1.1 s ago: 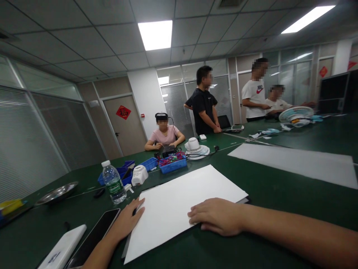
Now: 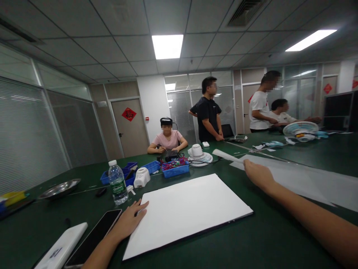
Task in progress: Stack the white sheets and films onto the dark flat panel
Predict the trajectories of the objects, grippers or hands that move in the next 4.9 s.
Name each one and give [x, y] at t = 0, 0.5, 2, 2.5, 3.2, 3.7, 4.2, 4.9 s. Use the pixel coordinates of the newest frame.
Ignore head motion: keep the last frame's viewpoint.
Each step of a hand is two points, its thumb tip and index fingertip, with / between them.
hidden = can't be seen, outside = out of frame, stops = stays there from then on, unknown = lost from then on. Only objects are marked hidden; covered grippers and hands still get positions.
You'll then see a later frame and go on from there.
translucent film: [277, 175] [196, 205] [185, 210] [185, 210] [185, 210] hidden hidden hidden
translucent film: [319, 182] [319, 182] [319, 182] [305, 181] hidden [194, 212] [192, 211] [189, 199]
dark flat panel with gray face: [183, 211] [183, 211] [183, 211] [183, 211] [183, 211] [183, 211] [183, 211] [187, 204]
right hand: [247, 167]/[247, 167] [200, 235]/[196, 226] [254, 175]/[263, 171] [252, 175]/[259, 174] [218, 182]/[217, 174] [208, 250]/[192, 211] [206, 245]/[196, 211] [215, 215]/[204, 211]

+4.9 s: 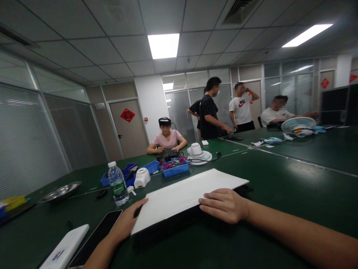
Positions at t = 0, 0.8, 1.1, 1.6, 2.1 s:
dark flat panel with gray face: [186, 203] [205, 183] [252, 186] [275, 170] [251, 184]
right hand: [212, 212]/[201, 208] [218, 179]/[212, 175] [264, 173]/[259, 164] [279, 158]/[272, 153] [259, 174]/[253, 166]

